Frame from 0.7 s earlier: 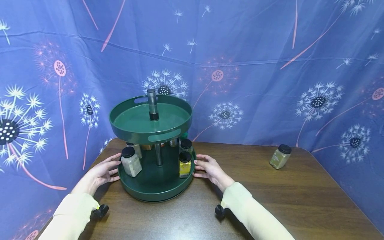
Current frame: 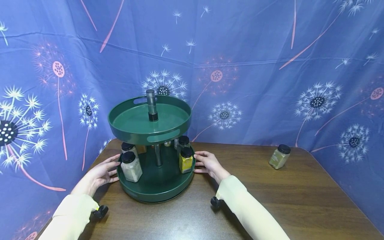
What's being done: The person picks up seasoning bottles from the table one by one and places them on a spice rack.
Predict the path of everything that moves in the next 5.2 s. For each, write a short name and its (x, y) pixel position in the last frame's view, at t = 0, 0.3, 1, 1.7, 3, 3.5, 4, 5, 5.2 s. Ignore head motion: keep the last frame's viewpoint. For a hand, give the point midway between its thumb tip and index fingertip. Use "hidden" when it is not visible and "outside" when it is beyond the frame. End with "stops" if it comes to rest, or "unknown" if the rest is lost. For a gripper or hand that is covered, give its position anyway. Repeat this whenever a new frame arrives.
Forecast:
right hand: (198, 155) (197, 153) (198, 160) (197, 164) (198, 159) (198, 158) (204, 157) (233, 142) (240, 139)

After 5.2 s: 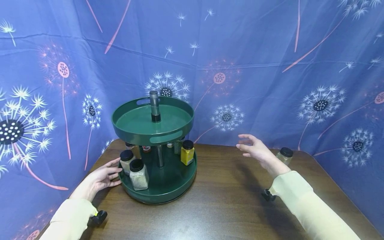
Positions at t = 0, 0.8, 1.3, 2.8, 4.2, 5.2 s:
black-lidded jar of greenish seasoning: (284, 157) (284, 157) (284, 157) (282, 160) (283, 157) (267, 147)
right hand: (243, 141) (273, 131) (284, 132) (287, 152) (288, 152) (272, 141)

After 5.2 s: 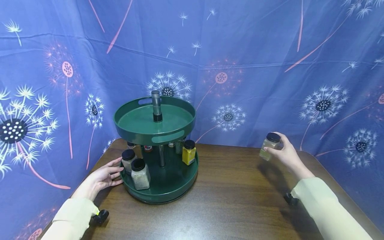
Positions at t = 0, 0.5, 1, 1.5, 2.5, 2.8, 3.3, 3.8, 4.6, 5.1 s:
black-lidded jar of greenish seasoning: (269, 147) (259, 141) (246, 139) (231, 138) (205, 145) (197, 150) (190, 157) (185, 162) (183, 166) (184, 166)
right hand: (274, 141) (263, 136) (248, 133) (233, 133) (206, 140) (198, 146) (191, 152) (186, 158) (183, 163) (184, 162)

